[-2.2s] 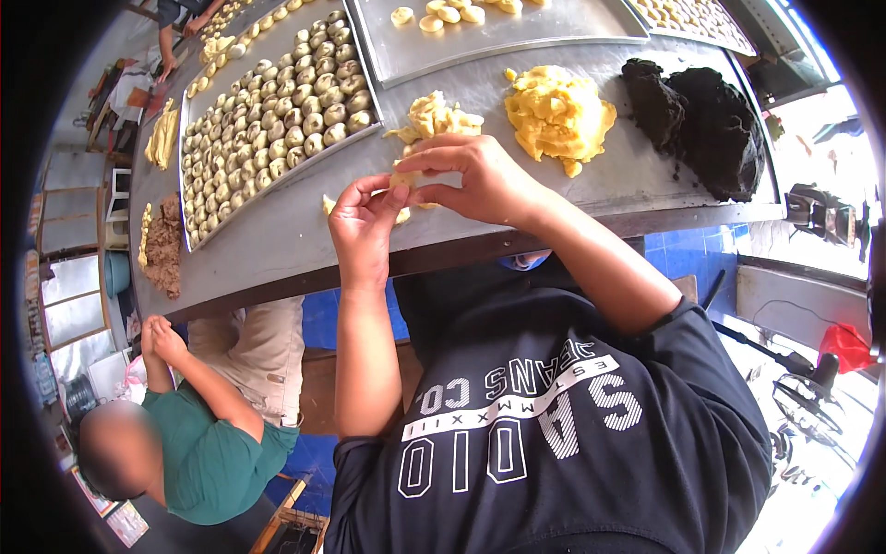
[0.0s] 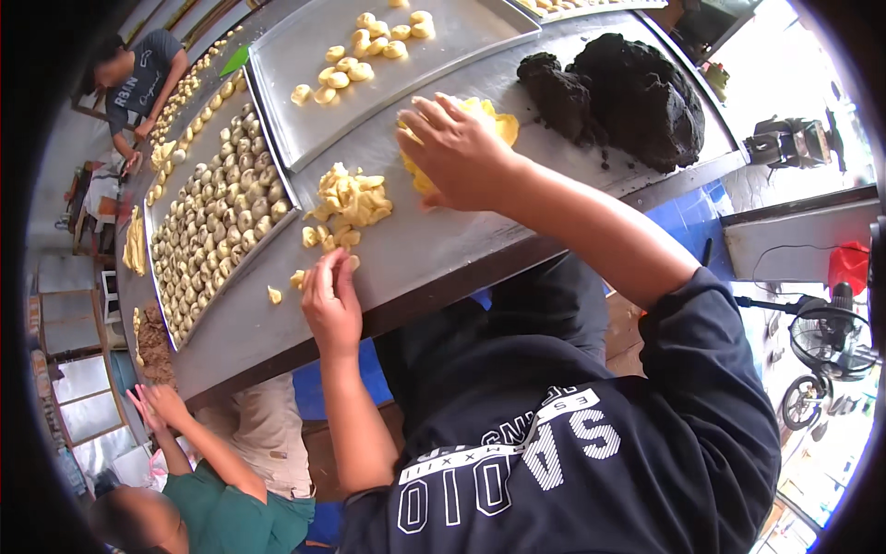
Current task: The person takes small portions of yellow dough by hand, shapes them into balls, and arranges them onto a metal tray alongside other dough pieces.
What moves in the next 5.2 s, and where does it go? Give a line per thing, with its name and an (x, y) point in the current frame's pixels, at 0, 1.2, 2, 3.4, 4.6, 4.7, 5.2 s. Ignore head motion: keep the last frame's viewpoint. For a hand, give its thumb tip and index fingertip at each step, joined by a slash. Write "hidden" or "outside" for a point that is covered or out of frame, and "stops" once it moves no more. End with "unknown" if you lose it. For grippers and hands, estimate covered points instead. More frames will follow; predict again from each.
pale dough piece: (352, 262) (387, 276) hidden (388, 258) (394, 270) (387, 271) (390, 262)
left hand: (353, 265)/(345, 257) (388, 279)/(385, 267) (442, 193)/(419, 204) (381, 256)/(372, 236) (384, 265)/(380, 252) (383, 268)/(379, 255) (382, 264)/(377, 245)
right hand: (423, 192)/(410, 133) (499, 211)/(481, 200) (494, 219)/(481, 205) (472, 225)/(469, 216) (472, 228)/(472, 222) (458, 229)/(462, 220) (477, 224)/(473, 217)

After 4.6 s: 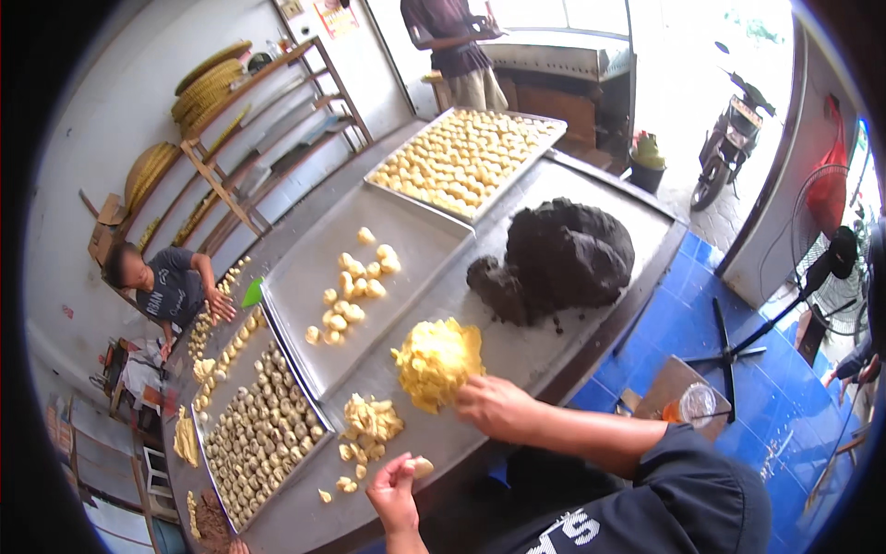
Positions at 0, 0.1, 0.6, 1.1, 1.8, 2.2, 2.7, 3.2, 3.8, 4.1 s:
pale dough piece: (419, 467) (415, 468) (415, 461) (423, 466) (420, 433) (422, 465) (429, 475) (424, 463) (417, 463) (413, 464)
small portion of yellow dough: hidden hidden hidden hidden (427, 442) (429, 463) hidden hidden hidden hidden
left hand: (410, 464)/(406, 455) (410, 466)/(406, 457) (408, 464)/(402, 450) (413, 463)/(412, 453) (422, 453)/(412, 428) (443, 460)/(430, 457) (475, 483)/(441, 467) (441, 463)/(436, 459) (400, 453)/(410, 446) (408, 450)/(412, 455)
right hand: (471, 422)/(469, 417) (461, 425)/(462, 418) (473, 418)/(469, 413) (479, 429)/(473, 425) (445, 452)/(431, 442) (446, 463)/(436, 455) (430, 460)/(410, 441) (489, 410)/(486, 410) (406, 497)/(402, 491) (459, 420)/(445, 414)

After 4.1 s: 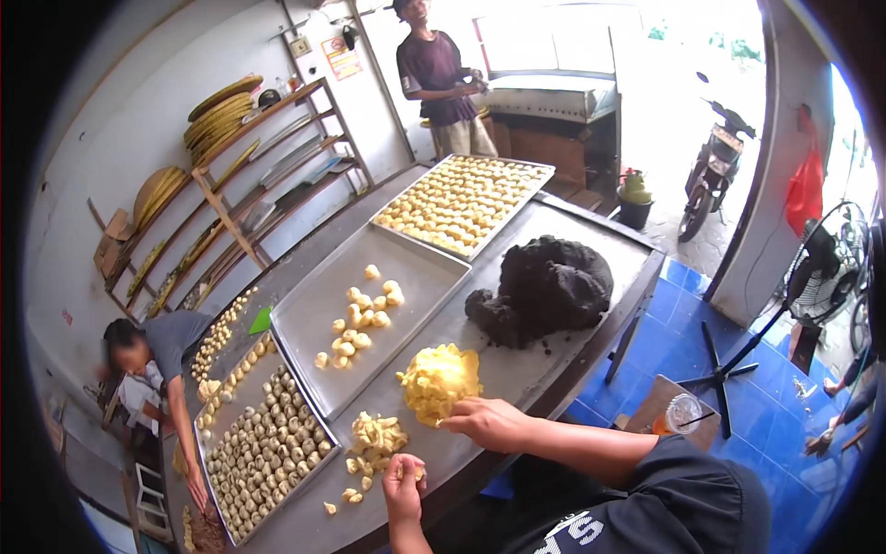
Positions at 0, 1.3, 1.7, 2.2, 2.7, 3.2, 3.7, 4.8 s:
pale dough piece: (418, 472) (429, 482) (429, 475) (429, 467) (430, 473) (430, 475) (428, 477) (437, 473)
small portion of yellow dough: hidden hidden hidden hidden hidden (456, 436) (447, 454) (481, 421)
left hand: (414, 459)/(417, 464) (461, 475)/(442, 481) (417, 465)/(426, 480) (430, 469)/(420, 449) (435, 477)/(416, 449) (434, 473)/(416, 452) (430, 475)/(422, 479) (438, 471)/(429, 466)
right hand: (462, 431)/(448, 426) (465, 423)/(453, 418) (474, 441)/(468, 436) (473, 416)/(470, 414) (458, 424)/(458, 421) (471, 446)/(450, 436) (473, 464)/(461, 461) (487, 439)/(479, 435)

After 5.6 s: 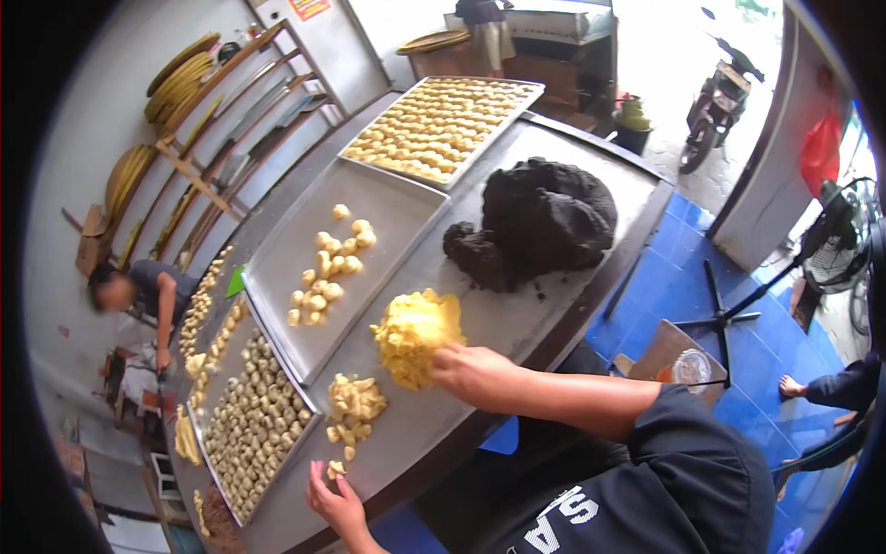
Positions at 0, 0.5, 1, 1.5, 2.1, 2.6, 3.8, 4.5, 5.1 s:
pale dough piece: (335, 470) (331, 471) (369, 455) (380, 453) (402, 449) (399, 450) (404, 453) (403, 446) (417, 455)
small portion of yellow dough: hidden hidden hidden hidden hidden (435, 392) (443, 402) (409, 444) (417, 455)
left hand: (341, 479)/(324, 469) (325, 469)/(323, 459) (367, 447)/(371, 444) (391, 456)/(384, 450) (402, 449)/(392, 438) (414, 455)/(404, 449) (391, 453)/(387, 453) (424, 438)/(410, 432) (468, 472)/(426, 445)
right hand: (452, 391)/(450, 386) (464, 399)/(452, 388) (470, 397)/(454, 388) (465, 345)/(459, 337) (452, 394)/(443, 384) (444, 401)/(446, 395) (462, 407)/(443, 398) (429, 447)/(412, 437) (429, 452)/(405, 436)

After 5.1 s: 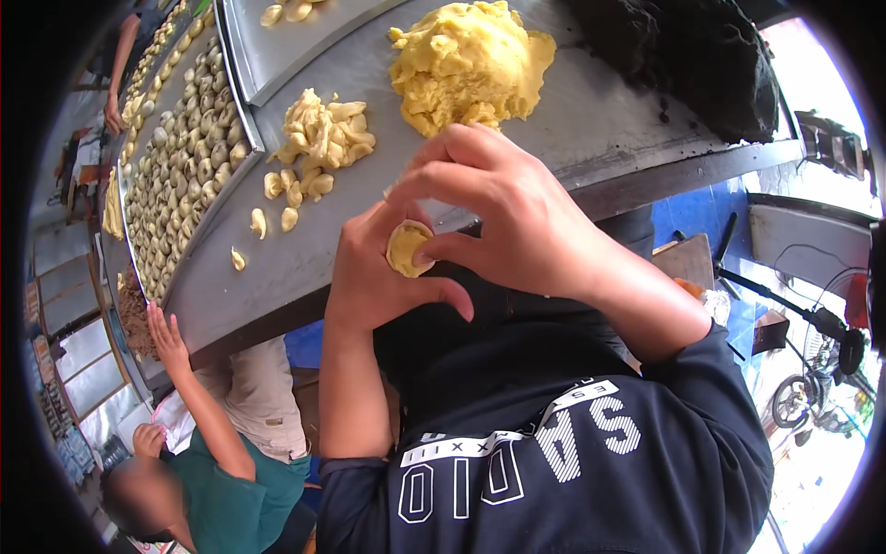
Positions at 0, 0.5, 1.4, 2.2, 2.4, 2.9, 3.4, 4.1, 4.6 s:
pale dough piece: (408, 249) (394, 224) (413, 240) (349, 247) (350, 238) (352, 220) (354, 205) (386, 222) (385, 231)
small portion of yellow dough: (410, 249) (398, 223) (414, 239) hidden hidden hidden hidden hidden hidden
small portion of yellow dough: hidden hidden hidden hidden hidden hidden hidden (478, 139) (529, 150)
left hand: (473, 301)/(425, 234) (385, 211)/(421, 213) (472, 263)/(423, 230) (398, 255)/(369, 238) (334, 213)/(349, 231) (324, 207)/(327, 220) (349, 199)/(344, 166) (380, 214)/(374, 179) (383, 257)/(356, 207)
right hand: (434, 252)/(406, 213) (483, 156)/(477, 156) (455, 221)/(451, 210) (450, 177)/(456, 175) (423, 168)/(436, 162) (377, 164)/(380, 146) (419, 172)/(429, 165) (508, 163)/(471, 137) (542, 169)/(527, 149)

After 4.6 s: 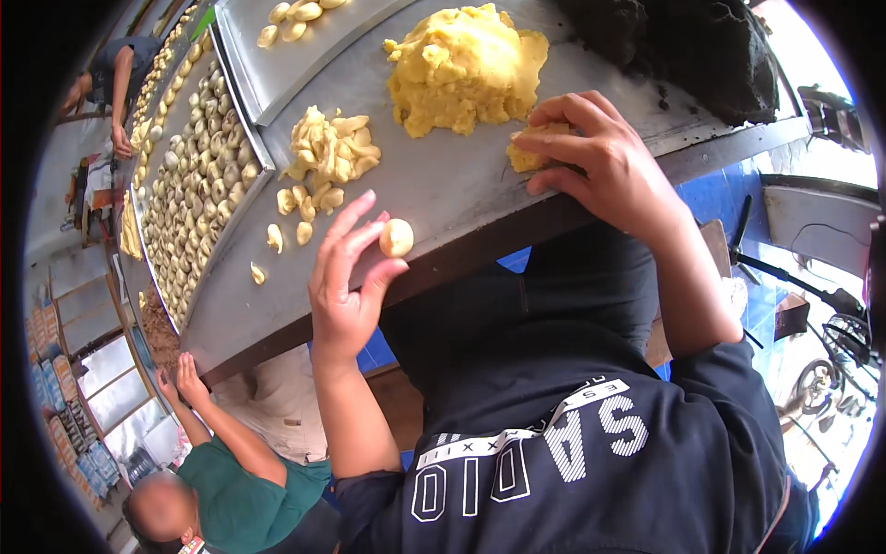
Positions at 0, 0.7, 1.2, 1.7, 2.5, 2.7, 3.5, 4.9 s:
pale dough piece: (396, 238) (395, 233) (400, 234) (341, 178) hidden hidden hidden hidden
pale dough piece: hidden hidden hidden hidden hidden (287, 237) (342, 226) hidden
small portion of yellow dough: (530, 150) (447, 206) hidden hidden hidden hidden hidden (503, 150)
left hand: (396, 263)/(366, 217) (392, 234)/(381, 230) (403, 176)/(384, 179) (330, 206)/(302, 170) (293, 225)/(281, 218) (274, 230)/(278, 215) (351, 229)/(341, 215) (404, 131)/(380, 150)
right hand: (544, 168)/(528, 149) (475, 219)/(460, 213) (491, 173)/(482, 155) (466, 191)/(475, 183) (460, 186)/(468, 172) (469, 173)/(473, 163) (446, 176)/(451, 163) (519, 163)/(519, 148)

